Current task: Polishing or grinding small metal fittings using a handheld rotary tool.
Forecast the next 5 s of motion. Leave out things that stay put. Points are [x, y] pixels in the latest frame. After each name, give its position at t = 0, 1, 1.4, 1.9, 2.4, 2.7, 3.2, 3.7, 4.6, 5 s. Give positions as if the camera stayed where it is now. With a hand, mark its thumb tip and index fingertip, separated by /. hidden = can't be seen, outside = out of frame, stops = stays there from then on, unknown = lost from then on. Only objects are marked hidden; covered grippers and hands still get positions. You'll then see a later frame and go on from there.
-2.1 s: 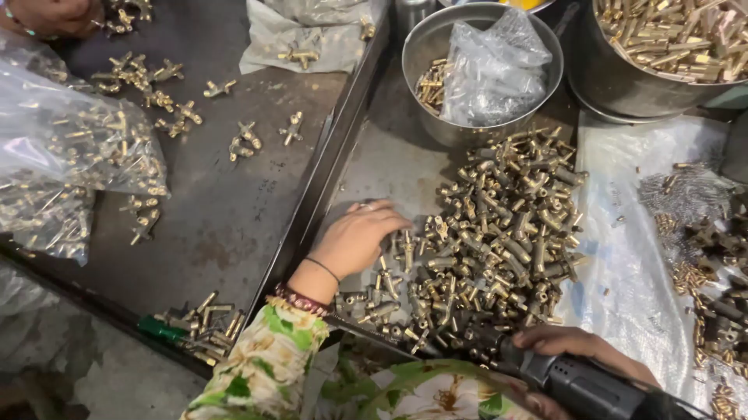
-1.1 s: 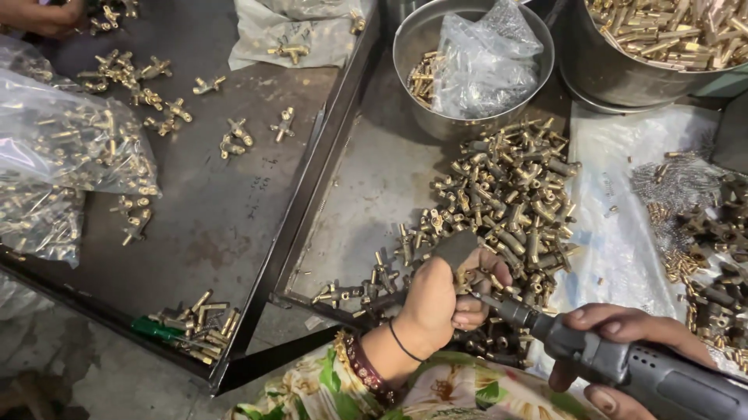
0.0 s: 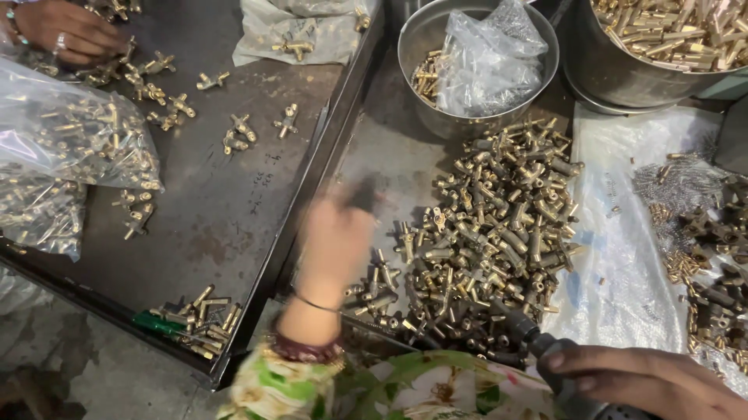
grey handheld rotary tool: [579, 383] [613, 369] [612, 368] [576, 387] [608, 383] [602, 374] [602, 374] [604, 375] [578, 390] [548, 369]
brass cross-shaped fitting: hidden [471, 288] [478, 277] [482, 287] [346, 206] [178, 174] stops
brass cross-shaped fitting: hidden hidden hidden hidden hidden hidden [440, 261] [470, 292] [482, 283] [487, 293]
left hand: [359, 215]/[373, 176] [482, 256]/[488, 281] [481, 246]/[495, 281] [480, 267]/[502, 280] [310, 190]/[348, 157] [388, 274]/[379, 252] [447, 253]/[457, 242] [473, 266]/[480, 276] [479, 249]/[500, 274] [493, 262]/[506, 286]
right hand: [652, 370]/[586, 359] [572, 382]/[592, 333] [573, 379]/[595, 334] [599, 401]/[574, 377] [615, 401]/[608, 359] [576, 392]/[587, 348] [589, 394]/[585, 346] [572, 389]/[587, 346] [606, 411]/[572, 379] outside/[522, 398]

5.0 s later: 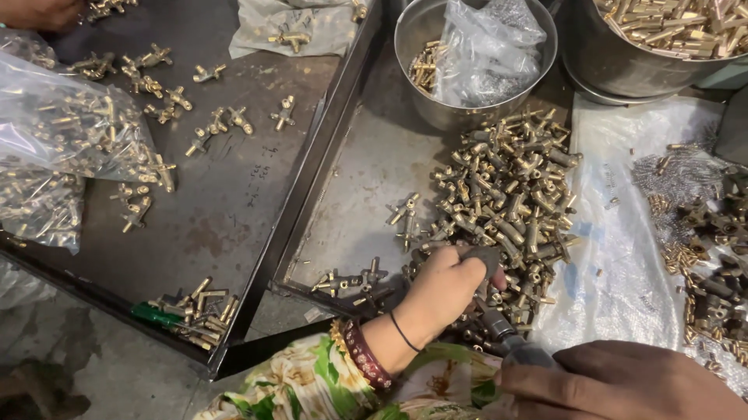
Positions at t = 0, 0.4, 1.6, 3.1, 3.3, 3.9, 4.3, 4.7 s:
grey handheld rotary tool: [540, 367] [539, 358] [599, 366] [566, 387] [578, 390] [587, 387] [579, 385] [591, 385]
brass cross-shaped fitting: [479, 292] [471, 293] [163, 137] stops
brass cross-shaped fitting: hidden hidden [460, 279] [473, 289] [474, 295] [470, 293] [469, 288] [460, 265]
left hand: [486, 261]/[499, 285] [480, 262]/[496, 290] [467, 242]/[471, 250] [475, 261]/[495, 283] [478, 266]/[497, 289] [467, 270]/[493, 284] [468, 267]/[492, 278] [451, 248]/[470, 271]
right hand: outside/[513, 397] outside/[530, 391] [570, 387]/[580, 338] [604, 401]/[568, 381] [614, 401]/[583, 384] [635, 391]/[585, 370] [608, 385]/[574, 368] [618, 384]/[579, 358]

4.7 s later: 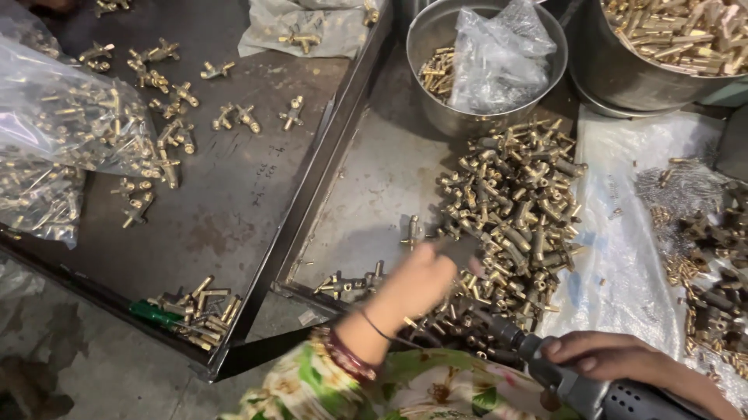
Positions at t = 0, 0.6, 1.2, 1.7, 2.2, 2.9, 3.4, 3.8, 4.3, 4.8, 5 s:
grey handheld rotary tool: [594, 391] [584, 391] [584, 369] [606, 364] [608, 367] [622, 368] [634, 369] [639, 377] [638, 375] [613, 389] [559, 378]
brass cross-shaped fitting: hidden hidden [425, 225] [473, 297] [470, 286] [463, 286] [474, 304] [464, 297] stops
left hand: [457, 251]/[475, 275] [386, 253]/[411, 236] [420, 235]/[431, 210] [473, 278]/[486, 272] [478, 256]/[490, 283] [466, 243]/[493, 281] [474, 280]/[504, 282] [474, 259]/[499, 281] [467, 247]/[501, 282] [473, 263]/[497, 282] [480, 259]/[500, 287]
right hand: [621, 390]/[582, 364] [619, 400]/[581, 363] [560, 388]/[567, 339] [567, 385]/[586, 330] [572, 384]/[592, 333] [583, 390]/[607, 330] [604, 392]/[615, 330] [603, 398]/[623, 340] [602, 394]/[621, 338] [629, 407]/[613, 363] [600, 419]/[588, 397]

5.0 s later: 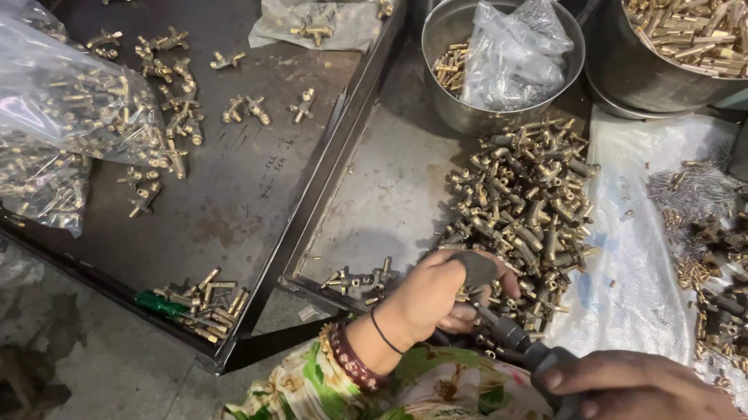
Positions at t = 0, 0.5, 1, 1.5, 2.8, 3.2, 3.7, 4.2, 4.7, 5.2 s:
grey handheld rotary tool: [567, 383] [559, 386] [553, 389] [542, 381] [532, 399] [523, 403] [537, 354] [528, 331] [523, 354] [541, 361]
brass cross-shaped fitting: [470, 295] [462, 302] [466, 305] [311, 131] hidden hidden hidden hidden hidden hidden
brass cross-shaped fitting: hidden hidden hidden hidden hidden [414, 224] [417, 269] [414, 257] [421, 267] hidden
left hand: [488, 261]/[508, 289] [495, 283]/[509, 313] [502, 288]/[517, 317] [300, 172]/[342, 162] [402, 227]/[404, 209] [411, 237]/[410, 222] [416, 237]/[421, 255] [416, 226]/[432, 258] [415, 242]/[434, 252] [316, 196]/[338, 184]

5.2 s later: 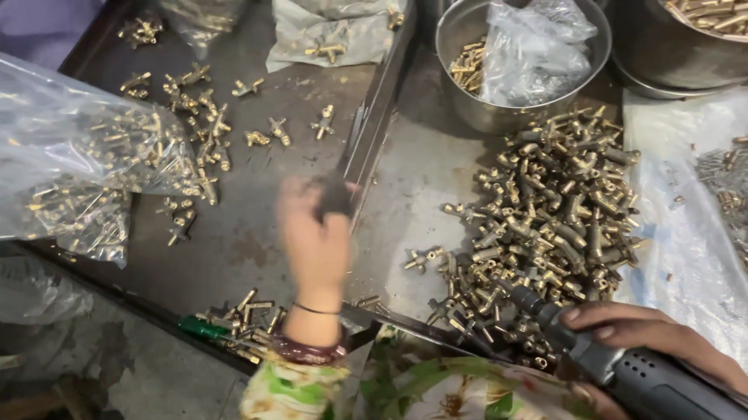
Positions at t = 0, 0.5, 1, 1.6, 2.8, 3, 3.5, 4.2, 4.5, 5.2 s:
grey handheld rotary tool: [614, 364] [573, 370] [600, 340] [572, 371] [568, 381] [570, 380] [613, 386] [604, 402] [596, 408] [633, 394]
brass cross-shaped fitting: hidden hidden hidden hidden hidden [456, 270] [456, 282] [472, 284] [480, 294] [303, 210]
left hand: [356, 209]/[375, 195] [458, 223]/[470, 199] [475, 226]/[488, 261] [470, 232]/[490, 259] [425, 286]/[422, 253] [421, 284]/[441, 253] [460, 243]/[468, 260] [467, 244]/[492, 276] [476, 256]/[496, 279] [351, 221]/[362, 195]
right hand: [586, 378]/[604, 332] [566, 383]/[556, 350] [571, 356]/[591, 306] [609, 378]/[568, 357] [594, 373]/[561, 370] [572, 390]/[557, 362] [594, 400]/[595, 353] [601, 409]/[596, 366] [615, 414]/[586, 383] [626, 414]/[626, 362]

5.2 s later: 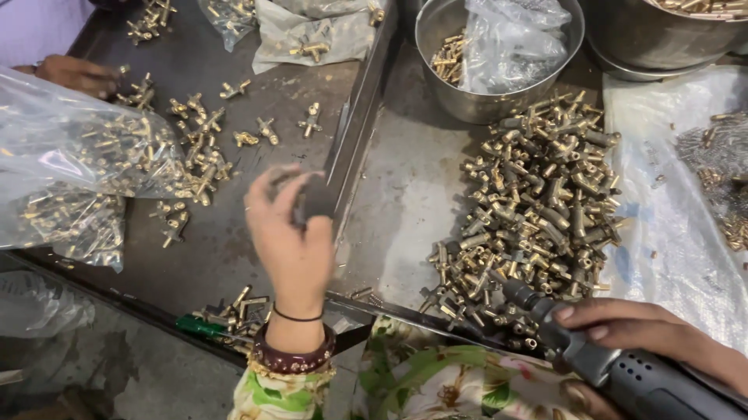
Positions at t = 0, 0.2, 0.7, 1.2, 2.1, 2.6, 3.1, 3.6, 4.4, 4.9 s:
grey handheld rotary tool: [608, 364] [593, 370] [591, 369] [586, 368] [613, 381] [617, 361] [601, 357] [603, 353] [597, 353] [601, 363]
brass cross-shaped fitting: [283, 204] [228, 182] [228, 182] [228, 182] [228, 182] hidden hidden hidden hidden hidden
brass cross-shaped fitting: hidden hidden [427, 274] [455, 288] [459, 297] [233, 182] stops
brass cross-shaped fitting: hidden hidden hidden hidden hidden hidden [393, 211] [399, 221] [459, 282] [460, 273]
left hand: [332, 214]/[341, 188] [424, 267]/[440, 235] [409, 292]/[427, 266] [459, 248]/[480, 276] [463, 260]/[487, 280] [398, 284]/[401, 256] [382, 260]/[391, 226] [395, 238]/[410, 211] [463, 236]/[476, 266] [451, 227]/[479, 265]
right hand: [603, 384]/[600, 334] [613, 393]/[587, 347] [617, 386]/[579, 348] [586, 389]/[575, 341] [581, 402]/[585, 353] [580, 371]/[605, 323] [568, 371]/[584, 326] [572, 369]/[584, 321] [564, 368]/[579, 321] [563, 374]/[578, 327]

